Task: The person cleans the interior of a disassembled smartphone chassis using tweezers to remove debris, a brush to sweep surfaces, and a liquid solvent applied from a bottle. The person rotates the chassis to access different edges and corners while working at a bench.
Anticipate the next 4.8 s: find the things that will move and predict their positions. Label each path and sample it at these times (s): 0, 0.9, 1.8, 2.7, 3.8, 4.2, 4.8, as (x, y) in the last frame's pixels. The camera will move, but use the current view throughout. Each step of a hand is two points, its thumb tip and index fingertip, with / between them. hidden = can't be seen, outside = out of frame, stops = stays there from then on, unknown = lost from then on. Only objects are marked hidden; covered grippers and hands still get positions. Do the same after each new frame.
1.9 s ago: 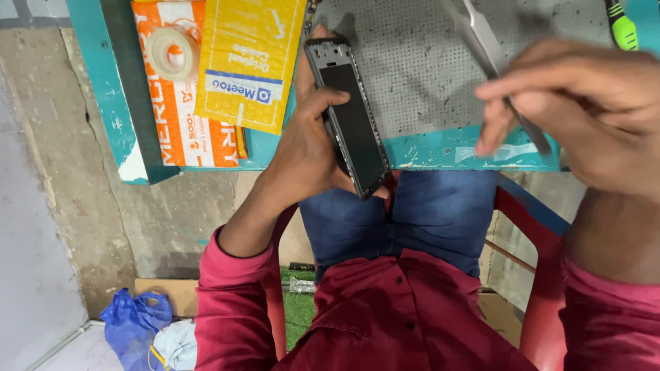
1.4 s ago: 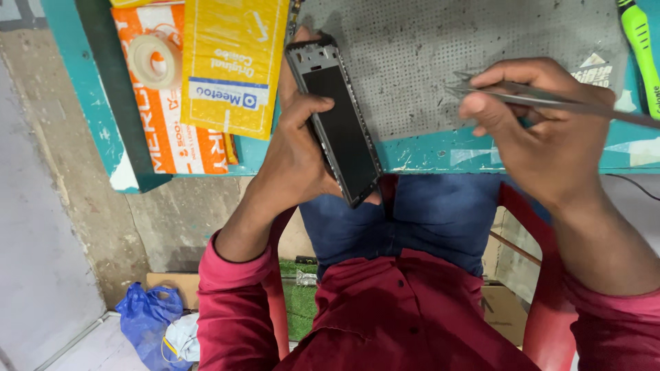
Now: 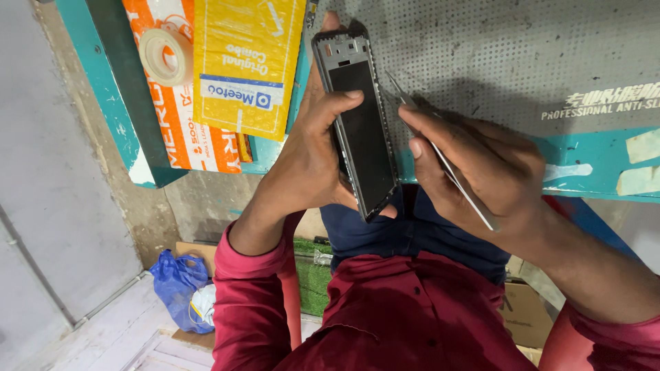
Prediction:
black smartphone chassis: (357, 124) (361, 125) (362, 123) (370, 121) (369, 124) (373, 124) (370, 137)
metal tweezers: (439, 153) (445, 127) (472, 121) (466, 151) (450, 158) (456, 163) (455, 154)
left hand: (391, 216)/(356, 95) (395, 217)/(332, 60) (393, 211)/(331, 55) (398, 207)/(347, 55) (396, 209)/(344, 62) (395, 208)/(346, 60) (396, 214)/(337, 66)
right hand: (416, 142)/(412, 113) (418, 119)/(412, 87) (440, 115)/(428, 83) (437, 134)/(427, 100) (424, 146)/(422, 114) (431, 149)/(428, 107) (425, 151)/(431, 121)

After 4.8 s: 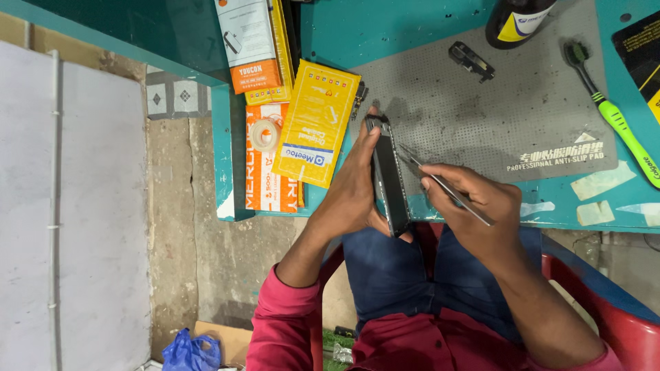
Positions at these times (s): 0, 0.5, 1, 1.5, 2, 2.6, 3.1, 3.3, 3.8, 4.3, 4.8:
metal tweezers: (443, 185) (442, 184) (440, 183) (441, 183) (441, 184) (444, 186) (444, 189) (444, 188) (457, 178) (458, 190) (457, 177)
left hand: (410, 242)/(372, 129) (407, 241)/(371, 129) (408, 242)/(373, 129) (407, 239)/(371, 129) (407, 240)/(372, 129) (408, 239)/(374, 128) (403, 246)/(367, 138) (404, 247)/(366, 137) (402, 247)/(369, 140) (401, 249)/(378, 143) (400, 247)/(367, 135)
right hand: (424, 184)/(426, 165) (431, 182)/(427, 165) (426, 185)/(424, 166) (427, 185)/(425, 164) (428, 185)/(427, 166) (433, 185)/(431, 167) (431, 184)/(429, 168) (431, 184)/(429, 168) (436, 174)/(432, 157) (440, 179)/(435, 163) (437, 169)/(431, 154)

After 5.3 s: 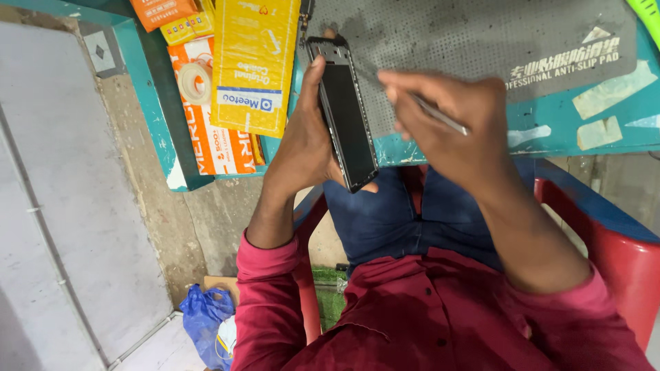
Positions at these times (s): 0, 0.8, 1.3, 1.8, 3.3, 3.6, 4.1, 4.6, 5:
metal tweezers: (415, 98) (422, 120) (419, 114) (414, 115) (410, 115) (409, 112) (412, 112) (417, 114) (420, 101)
right hand: (394, 96)/(386, 79) (399, 111)/(393, 92) (404, 111)/(400, 95) (398, 111)/(394, 93) (394, 111)/(390, 93) (392, 108)/(390, 91) (394, 107)/(390, 93) (398, 108)/(393, 95) (394, 100)/(398, 76)

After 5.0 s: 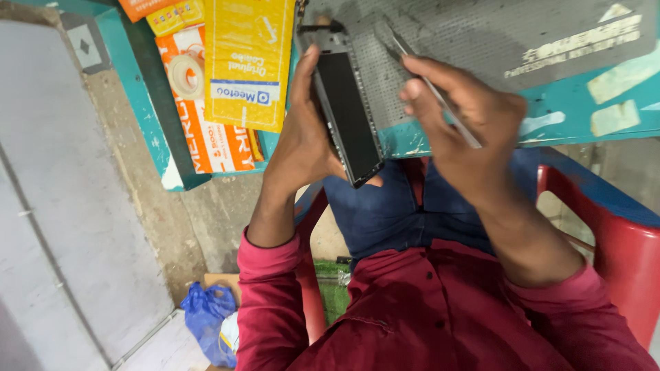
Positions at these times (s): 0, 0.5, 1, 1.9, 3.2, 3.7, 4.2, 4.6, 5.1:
black smartphone chassis: (343, 105) (311, 133) (292, 219) (391, 256) (395, 278) (388, 268) (372, 262) (364, 238) (358, 233)
metal tweezers: (431, 87) (409, 53) stops
green and black toothbrush: hidden outside (652, 18) (636, 193) (635, 187) (585, 146) (606, 121) (593, 145) (617, 130)
left hand: (378, 183)/(313, 60) (326, 112)/(251, 54) (343, 302)/(187, 140) (382, 360)/(355, 161) (381, 360)/(343, 228) (360, 368)/(351, 180) (325, 368)/(375, 168) (306, 345)/(406, 85) (381, 225)/(389, 111)
right hand: (402, 87)/(405, 61) (599, 8)/outside (626, 31)/outside (489, 188)/(504, 186) (535, 158)/(527, 161) (495, 176)/(478, 208) (537, 161)/(522, 188) (477, 198)/(474, 217) (527, 155)/(517, 188)

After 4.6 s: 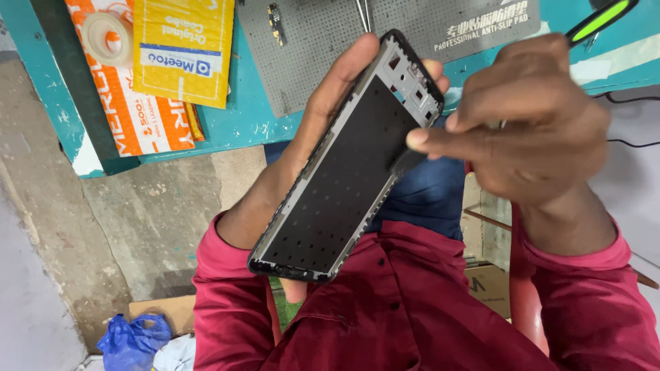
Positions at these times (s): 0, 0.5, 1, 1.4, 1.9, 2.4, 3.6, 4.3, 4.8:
black smartphone chassis: (346, 165) (335, 175) (335, 173) (329, 176) (332, 169) (332, 170) (343, 188) (364, 197) (362, 196)
green and black toothbrush: (510, 85) (525, 69) (517, 95) (526, 72) (478, 125) (515, 79) (521, 85) (496, 138) (506, 142)
left hand: (297, 282)/(370, 28) (356, 164)/(357, 53) (321, 224)/(342, 56) (357, 188)/(338, 64) (288, 265)/(346, 59) (288, 280)/(351, 63) (325, 315)/(306, 120) (340, 306)/(339, 159) (343, 311)/(335, 151)
right hand: (432, 139)/(433, 152) (467, 95)/(465, 116) (447, 148)/(458, 147) (474, 97)/(478, 111) (387, 166)/(393, 166) (430, 130)/(425, 134) (474, 86)/(478, 89) (416, 167)/(413, 147) (421, 173)/(419, 165)

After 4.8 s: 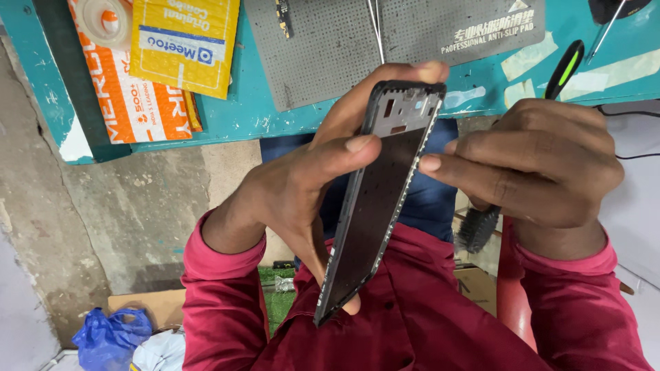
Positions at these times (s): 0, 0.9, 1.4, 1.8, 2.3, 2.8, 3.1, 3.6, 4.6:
black smartphone chassis: (378, 198) (365, 182) (353, 145) (348, 127) (347, 135) (347, 132) (347, 136) (347, 136) (355, 126)
green and black toothbrush: (522, 146) (500, 179) (450, 177) (431, 172) (430, 170) stops
left hand: (348, 317)/(365, 150) (320, 268)/(315, 50) (364, 207)/(319, 76) (359, 141)/(309, 51) (354, 121)/(314, 50) (352, 127)/(312, 53) (356, 137)/(308, 55) (339, 133)/(314, 58) (359, 156)/(323, 62)
right hand: (431, 175)/(431, 167) (423, 198)/(419, 170) (400, 182)/(402, 170) (392, 178)/(393, 161) (383, 173)/(415, 184) (390, 172)/(420, 180) (392, 174)/(417, 179) (387, 176)/(414, 182) (394, 172)/(397, 162)

